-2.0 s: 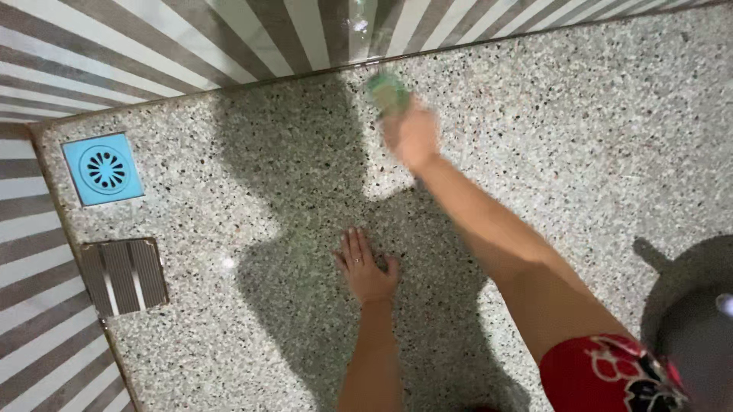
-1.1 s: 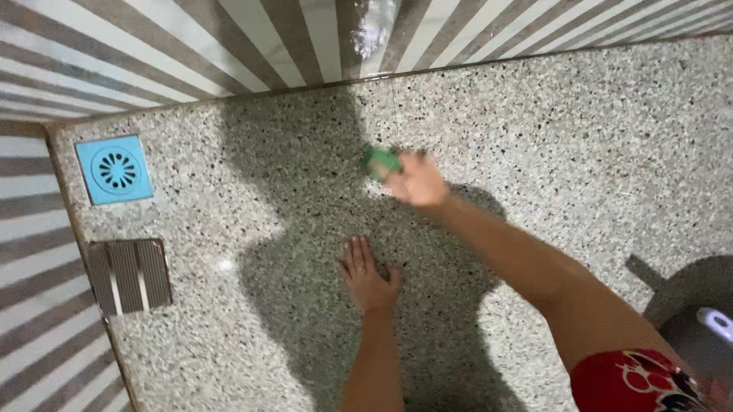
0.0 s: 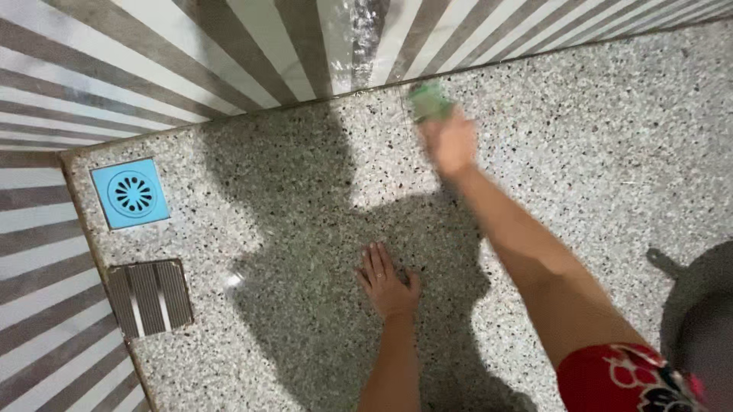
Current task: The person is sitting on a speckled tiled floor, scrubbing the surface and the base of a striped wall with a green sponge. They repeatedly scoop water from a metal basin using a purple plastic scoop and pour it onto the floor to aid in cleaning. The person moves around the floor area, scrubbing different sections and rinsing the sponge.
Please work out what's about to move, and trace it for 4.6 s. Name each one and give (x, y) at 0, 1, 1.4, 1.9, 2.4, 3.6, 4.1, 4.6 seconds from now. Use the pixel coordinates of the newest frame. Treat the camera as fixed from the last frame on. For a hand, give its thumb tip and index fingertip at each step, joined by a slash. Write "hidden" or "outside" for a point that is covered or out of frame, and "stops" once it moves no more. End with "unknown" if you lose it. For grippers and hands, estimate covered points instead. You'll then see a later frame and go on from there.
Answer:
green scrub brush: (429, 103) (510, 143) (549, 112) (609, 61) (661, 47) (531, 82) (530, 73) (511, 83)
left hand: (407, 266)/(378, 241) (466, 199)/(437, 174) (480, 182)/(451, 155) stops
right hand: (428, 115)/(446, 101) (509, 155)/(523, 140) (561, 122)/(571, 108) (589, 77)/(599, 66) (642, 58)/(634, 52) (535, 94)/(540, 83) (561, 68)/(539, 90) (513, 92)/(510, 76)

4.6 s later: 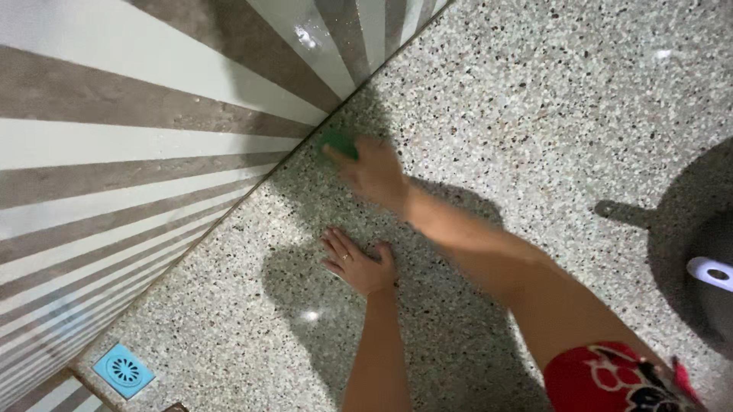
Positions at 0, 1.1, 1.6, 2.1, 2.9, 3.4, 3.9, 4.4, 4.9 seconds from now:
green scrub brush: (340, 145) (489, 26) (535, 69) (579, 99) (487, 70) (475, 127) (555, 271) stops
purple plastic scoop: (712, 272) (712, 272) (712, 272) (712, 272) (712, 272) (712, 272) (712, 272) outside outside
left hand: (376, 241)/(333, 228) (379, 240)/(338, 226) (378, 240)/(336, 226) (375, 242)/(334, 228) (378, 238)/(335, 225) (378, 237)/(335, 225) (386, 255)/(356, 235) (460, 341)/(446, 314) (544, 320)/(546, 293)
right hand: (348, 150)/(338, 137) (481, 42)/(492, 53) (530, 88)/(539, 86) (559, 117)/(558, 115) (497, 76)/(503, 64) (478, 141)/(489, 134) (614, 271)/(617, 265) outside outside

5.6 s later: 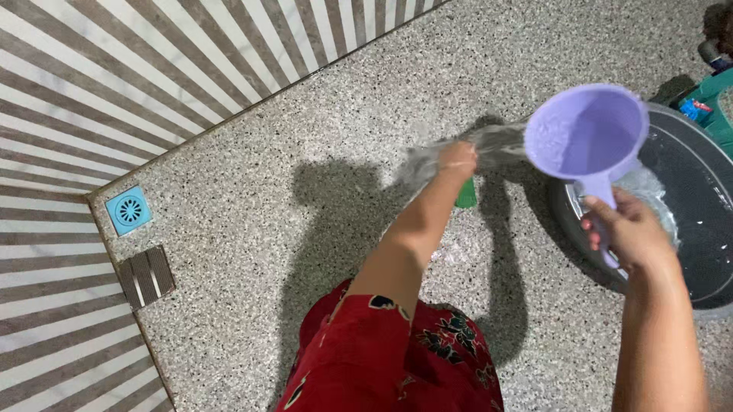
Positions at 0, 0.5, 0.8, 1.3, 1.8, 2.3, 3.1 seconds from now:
green scrub brush: (465, 191) (465, 191) (460, 182) (441, 195) stops
purple plastic scoop: (586, 137) (663, 212) (643, 208) stops
grey oval basin: (662, 206) (662, 206) (662, 206) (656, 213) (606, 186) (477, 117) (385, 132)
left hand: (474, 153)/(473, 150) (408, 225)/(403, 214) (471, 184)/(468, 173) (567, 172)/(558, 137) (511, 153)/(499, 120) (387, 146)/(364, 127) (329, 191)/(294, 188)
right hand: (588, 200)/(583, 194) (630, 231)/(632, 235) (574, 260)/(610, 262) (615, 281)/(605, 278) (568, 255)/(556, 255) (492, 181)/(481, 192) (429, 169)/(431, 186)

